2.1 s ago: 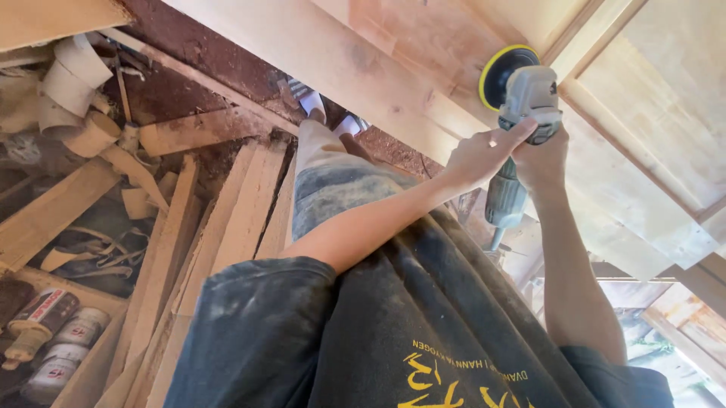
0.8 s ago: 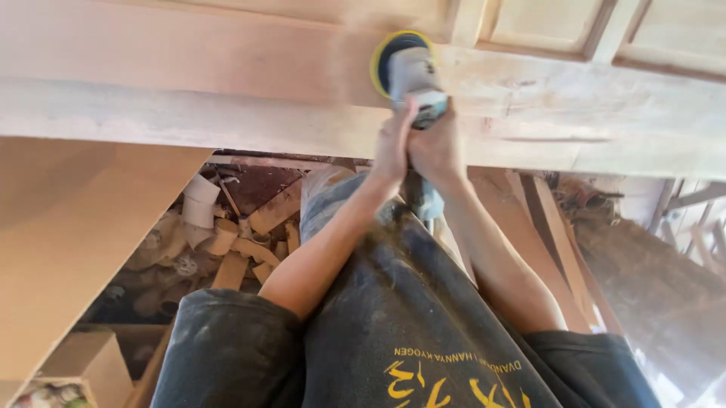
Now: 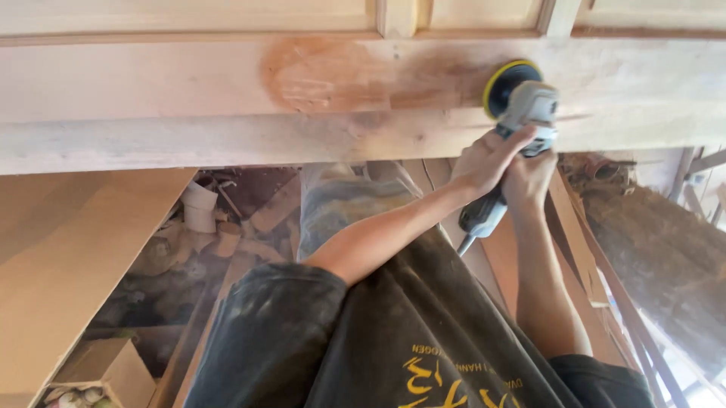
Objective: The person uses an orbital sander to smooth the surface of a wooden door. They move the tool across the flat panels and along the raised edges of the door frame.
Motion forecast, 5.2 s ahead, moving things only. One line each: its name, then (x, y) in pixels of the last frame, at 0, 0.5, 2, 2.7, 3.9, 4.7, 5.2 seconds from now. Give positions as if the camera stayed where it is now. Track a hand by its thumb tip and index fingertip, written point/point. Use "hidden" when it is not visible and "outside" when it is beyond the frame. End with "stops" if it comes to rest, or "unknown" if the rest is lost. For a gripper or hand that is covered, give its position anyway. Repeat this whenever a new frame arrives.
grey electric sander with yellow-rimmed disc: (521, 131) (374, 141) (488, 127) (492, 107) (482, 136) (487, 136) (489, 141)
left hand: (533, 133)/(525, 151) (370, 137)/(382, 133) (502, 115)/(482, 125) (523, 98)/(500, 115) (497, 133)/(473, 141) (509, 135)/(486, 141) (487, 149)/(487, 154)
right hand: (489, 140)/(496, 139) (358, 162)/(392, 142) (463, 132)/(483, 124) (459, 114)/(475, 104) (456, 143)/(472, 126) (460, 141)/(466, 137) (461, 146)/(472, 136)

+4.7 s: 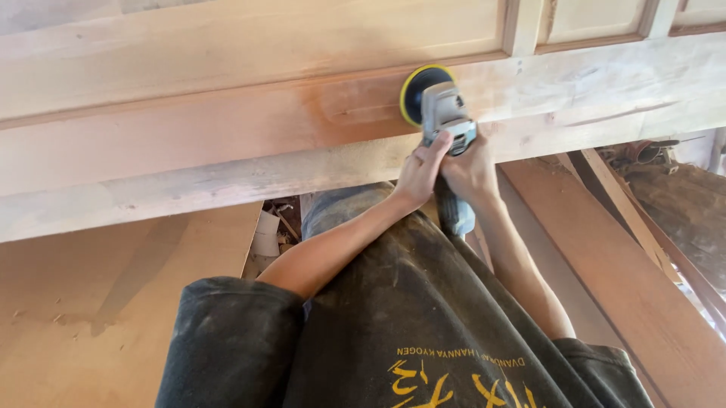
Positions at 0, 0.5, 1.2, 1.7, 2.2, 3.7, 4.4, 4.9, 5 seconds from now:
grey electric sander with yellow-rimmed disc: (448, 133) (454, 136) (453, 141) (388, 149) (424, 133) (359, 107) (393, 106) (406, 99) (419, 99)
left hand: (463, 129)/(455, 136) (448, 145)/(458, 148) (472, 138)/(461, 147) (387, 136)/(389, 141) (425, 131)/(432, 135) (343, 114)/(376, 133) (388, 114)/(413, 124) (397, 105)/(423, 115) (410, 104)/(435, 120)
right hand: (421, 143)/(428, 137) (428, 146)/(439, 134) (426, 146)/(437, 141) (381, 175)/(401, 146) (405, 148)/(428, 127) (339, 132)/(368, 102) (363, 124)/(388, 105) (385, 108)/(411, 89) (392, 110)/(416, 89)

